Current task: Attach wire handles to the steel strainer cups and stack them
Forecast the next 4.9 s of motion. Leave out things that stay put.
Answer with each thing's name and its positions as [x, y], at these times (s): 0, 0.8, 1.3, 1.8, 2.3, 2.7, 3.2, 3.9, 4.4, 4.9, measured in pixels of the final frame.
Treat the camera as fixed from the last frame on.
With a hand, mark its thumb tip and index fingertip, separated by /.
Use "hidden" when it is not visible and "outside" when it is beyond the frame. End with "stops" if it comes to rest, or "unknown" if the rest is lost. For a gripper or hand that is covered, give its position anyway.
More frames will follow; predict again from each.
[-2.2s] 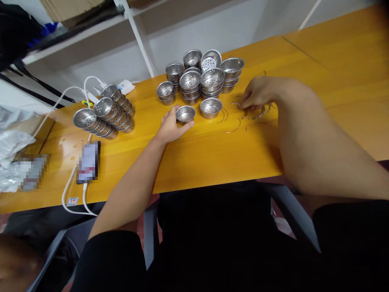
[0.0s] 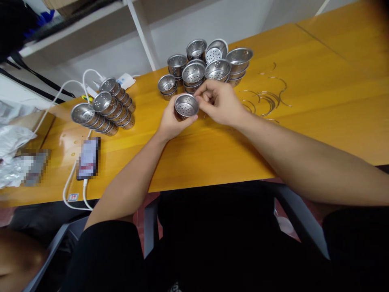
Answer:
steel strainer cup: [186, 106] [188, 110] [188, 112] [184, 111] [185, 111] [183, 110] [181, 108] [182, 108] [174, 103] [176, 101]
curved wire handle: [196, 97] [194, 103] [192, 107] [189, 108] [188, 109] [188, 107] [188, 106] [186, 107] hidden hidden
left hand: [202, 117]/[189, 96] [203, 125]/[190, 101] [200, 123]/[192, 105] [197, 123]/[190, 103] [196, 123]/[190, 103] [198, 122]/[189, 102] [195, 119]/[185, 99] [194, 120]/[186, 98] [186, 111]/[171, 96] [180, 110]/[166, 94]
right hand: [183, 103]/[195, 101] [186, 107]/[194, 103] [184, 104]/[192, 107] [188, 117]/[195, 111] [188, 119]/[194, 111] [185, 119]/[192, 110] [189, 117]/[188, 112] [187, 121]/[184, 115] [189, 110]/[190, 103] [194, 104]/[190, 104]

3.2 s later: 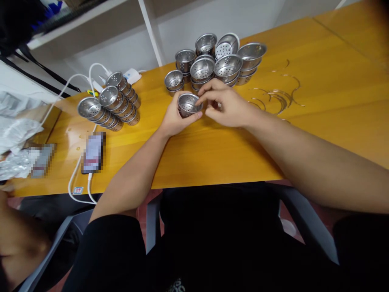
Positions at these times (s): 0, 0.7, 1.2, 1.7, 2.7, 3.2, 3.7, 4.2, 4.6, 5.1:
steel strainer cup: [188, 105] [189, 104] [181, 99] [182, 97] [180, 92] stops
steel strainer cup: [217, 105] [217, 105] [217, 105] [217, 105] [198, 107] [195, 107] [195, 107] [195, 107] [191, 106] [189, 105]
curved wire handle: hidden hidden hidden hidden hidden [234, 112] [234, 113] [234, 114] [231, 113] [230, 99]
left hand: [202, 116]/[191, 96] [201, 118]/[193, 95] [192, 109]/[177, 93] [185, 107]/[172, 90] [205, 125]/[199, 96] [202, 120]/[194, 98] [205, 121]/[195, 98] [203, 121]/[194, 99] [202, 119]/[192, 97] [200, 117]/[191, 94]
right hand: [195, 114]/[194, 109] [194, 118]/[191, 112] [197, 107]/[197, 99] [202, 100]/[197, 100] [212, 116]/[206, 117] unknown

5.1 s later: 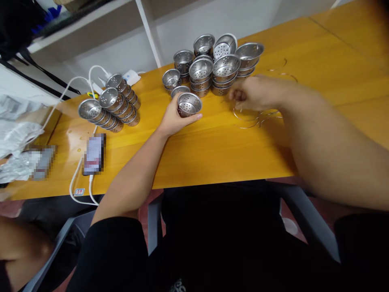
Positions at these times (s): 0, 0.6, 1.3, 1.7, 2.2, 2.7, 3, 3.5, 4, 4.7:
steel strainer cup: [189, 105] [189, 104] [194, 106] [196, 107] [194, 108] [194, 106] [193, 106] [190, 104] [190, 104] [168, 87]
curved wire handle: [229, 98] [219, 94] [203, 95] [201, 99] [200, 105] [197, 105] [197, 105] [197, 100] [195, 102] hidden
left hand: [200, 117]/[190, 94] [197, 118]/[189, 93] [205, 121]/[195, 93] [209, 119]/[196, 97] [205, 122]/[199, 99] [204, 119]/[199, 97] [203, 119]/[198, 98] [200, 116]/[191, 93] [199, 117]/[191, 91] [181, 95]/[163, 81]
right hand: [236, 104]/[229, 101] [226, 100]/[218, 98] [194, 100]/[201, 101] [191, 100]/[199, 99] [199, 110]/[206, 104] [196, 112]/[205, 105] [195, 112]/[204, 106] [194, 109]/[200, 101] [197, 114]/[194, 109] [202, 98]/[196, 92]

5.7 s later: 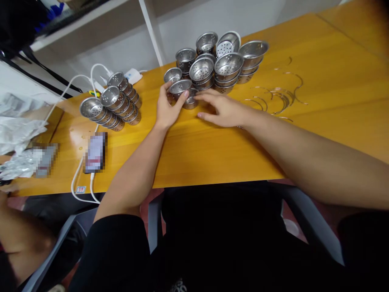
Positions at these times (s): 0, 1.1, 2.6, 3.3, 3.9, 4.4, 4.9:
steel strainer cup: [111, 97] [111, 97] [111, 97] [112, 95] [113, 94] [110, 82] [161, 96]
short stack of steel strainer cups: [120, 105] [120, 105] [120, 105] hidden hidden [120, 95] [169, 108]
curved wire handle: hidden hidden hidden [247, 100] [243, 87] [240, 89] [223, 103]
left hand: [186, 95]/[174, 83] [186, 95]/[172, 84] [181, 98]/[176, 95] [139, 91]/[122, 69] [127, 104]/[103, 86] [120, 96]/[95, 71] [176, 99]/[160, 88]
right hand: [195, 119]/[187, 102] [194, 125]/[186, 111] [253, 100]/[264, 97] [252, 95]/[257, 95] [251, 93]/[247, 93] [249, 93]/[246, 94] [230, 105]/[228, 105]

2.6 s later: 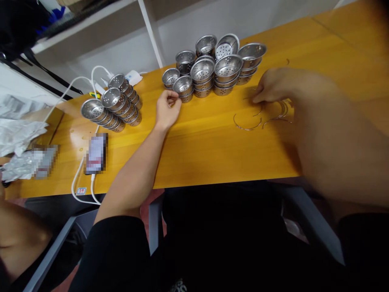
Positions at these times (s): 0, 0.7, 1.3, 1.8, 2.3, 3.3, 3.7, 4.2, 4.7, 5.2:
steel strainer cup: [112, 98] [113, 97] [114, 96] [110, 84] [161, 97] [153, 89] [173, 98] [183, 103] stops
short stack of steel strainer cups: [121, 107] hidden hidden [121, 96] [169, 109] [160, 100] stops
curved wire handle: hidden [246, 101] [242, 89] [239, 90] [222, 104] [217, 104] [209, 97] [206, 92] stops
left hand: [180, 99]/[176, 97] [140, 93]/[123, 71] [127, 105]/[104, 88] [120, 98]/[96, 73] [175, 100]/[159, 90] [173, 88]/[149, 81] [192, 104]/[172, 87] [198, 110]/[183, 92] [195, 116]/[181, 90] [197, 117]/[184, 95]
right hand: [251, 101]/[263, 98] [251, 97]/[255, 96] [249, 94]/[246, 95] [248, 94]/[245, 95] [229, 106]/[228, 106] [221, 106]/[218, 107] [204, 101]/[202, 96] [203, 92]/[203, 94] [201, 98]/[209, 96] [200, 98]/[210, 97]

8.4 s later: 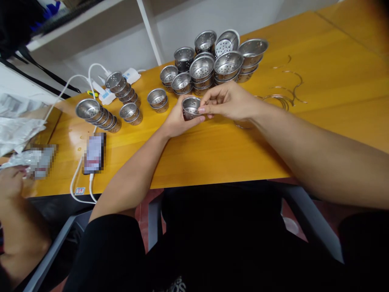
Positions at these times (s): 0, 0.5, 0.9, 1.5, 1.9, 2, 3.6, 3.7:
steel strainer cup: [191, 108] [191, 107] [189, 103] [192, 101] [196, 100] [196, 99] [198, 91] [198, 91]
left hand: [203, 121]/[196, 101] [203, 119]/[194, 99] [199, 115]/[188, 93] [199, 116]/[188, 91] [191, 109]/[185, 98] [190, 109]/[187, 103] [169, 105]/[154, 90] [169, 105]/[154, 92]
right hand: [196, 118]/[201, 112] [193, 117]/[197, 110] [196, 109]/[193, 106] [194, 113]/[195, 109] [194, 110]/[198, 106] [194, 108]/[198, 106] [251, 99]/[259, 97] [253, 93]/[264, 90]

